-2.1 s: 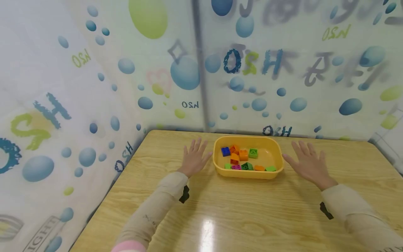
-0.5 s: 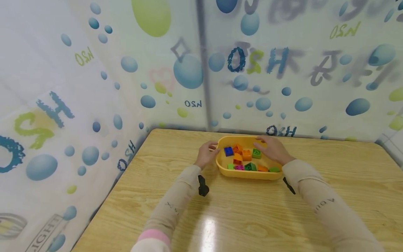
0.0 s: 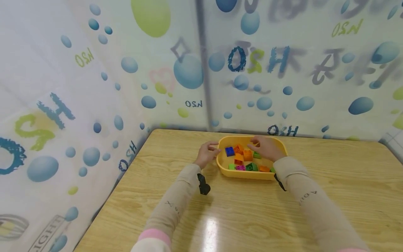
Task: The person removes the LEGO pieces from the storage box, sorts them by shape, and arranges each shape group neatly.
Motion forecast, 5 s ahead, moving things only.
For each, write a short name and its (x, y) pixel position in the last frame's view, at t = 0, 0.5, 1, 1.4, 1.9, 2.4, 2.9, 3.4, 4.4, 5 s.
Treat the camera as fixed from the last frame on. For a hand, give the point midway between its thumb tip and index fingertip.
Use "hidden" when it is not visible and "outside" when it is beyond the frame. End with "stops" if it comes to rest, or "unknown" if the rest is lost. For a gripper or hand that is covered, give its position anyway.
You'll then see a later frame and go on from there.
orange curved brick: (248, 155) (248, 155) (247, 154) (246, 153) (247, 153) (249, 148) (244, 160) (231, 186) (223, 187) (223, 187)
right hand: (246, 144) (242, 151) (241, 154) (240, 155) (241, 154) (243, 149) (239, 162) (226, 186) (218, 187) (219, 187)

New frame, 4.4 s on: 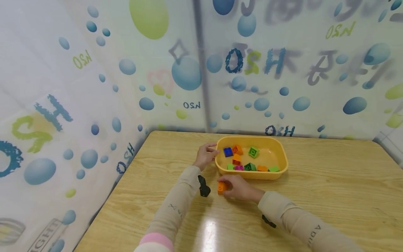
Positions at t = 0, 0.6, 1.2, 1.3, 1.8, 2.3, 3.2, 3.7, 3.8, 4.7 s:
right hand: (217, 187) (218, 188) (223, 187) (224, 186) (234, 167) (233, 156) (232, 158) (230, 160) (231, 160) (231, 167)

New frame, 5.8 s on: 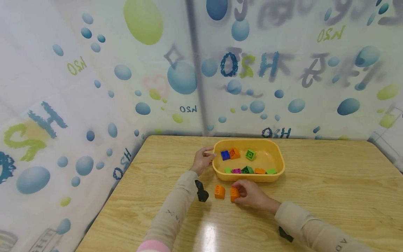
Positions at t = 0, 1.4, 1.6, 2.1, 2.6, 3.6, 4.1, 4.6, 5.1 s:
orange curved brick: (259, 171) (259, 171) (259, 171) (259, 171) (256, 170) (256, 170) (259, 161) (260, 185) (253, 195)
right hand: (230, 195) (246, 170) (253, 162) (252, 168) (251, 168) (251, 169) (255, 160) (256, 183) (248, 193)

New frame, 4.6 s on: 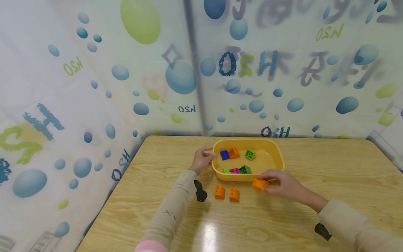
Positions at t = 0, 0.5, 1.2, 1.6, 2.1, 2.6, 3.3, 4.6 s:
orange curved brick: (260, 185) (252, 195) stops
right hand: (256, 183) (248, 193) (249, 195) (249, 195) (248, 196) (251, 194) (241, 164) (230, 146)

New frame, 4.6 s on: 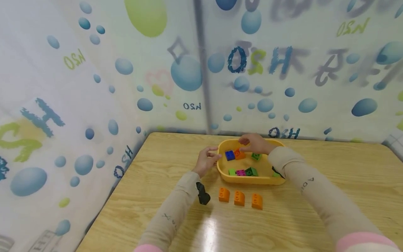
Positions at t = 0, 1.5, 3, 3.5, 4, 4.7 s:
orange curved brick: (239, 154) (241, 156) (263, 176) (277, 198) (283, 202) (283, 203)
right hand: (236, 147) (237, 156) (259, 175) (272, 194) (276, 200) (280, 202)

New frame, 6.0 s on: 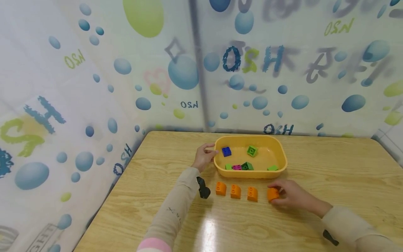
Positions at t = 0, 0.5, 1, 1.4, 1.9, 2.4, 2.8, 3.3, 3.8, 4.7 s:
dark green brick: (247, 166) (247, 166) (247, 166) (247, 166) (247, 166) (247, 166) (247, 166) (247, 166) (246, 166) (260, 164)
right hand: (266, 195) (263, 196) (266, 197) (265, 197) (270, 189) (270, 162) (250, 159) (242, 167) (241, 167) (254, 164)

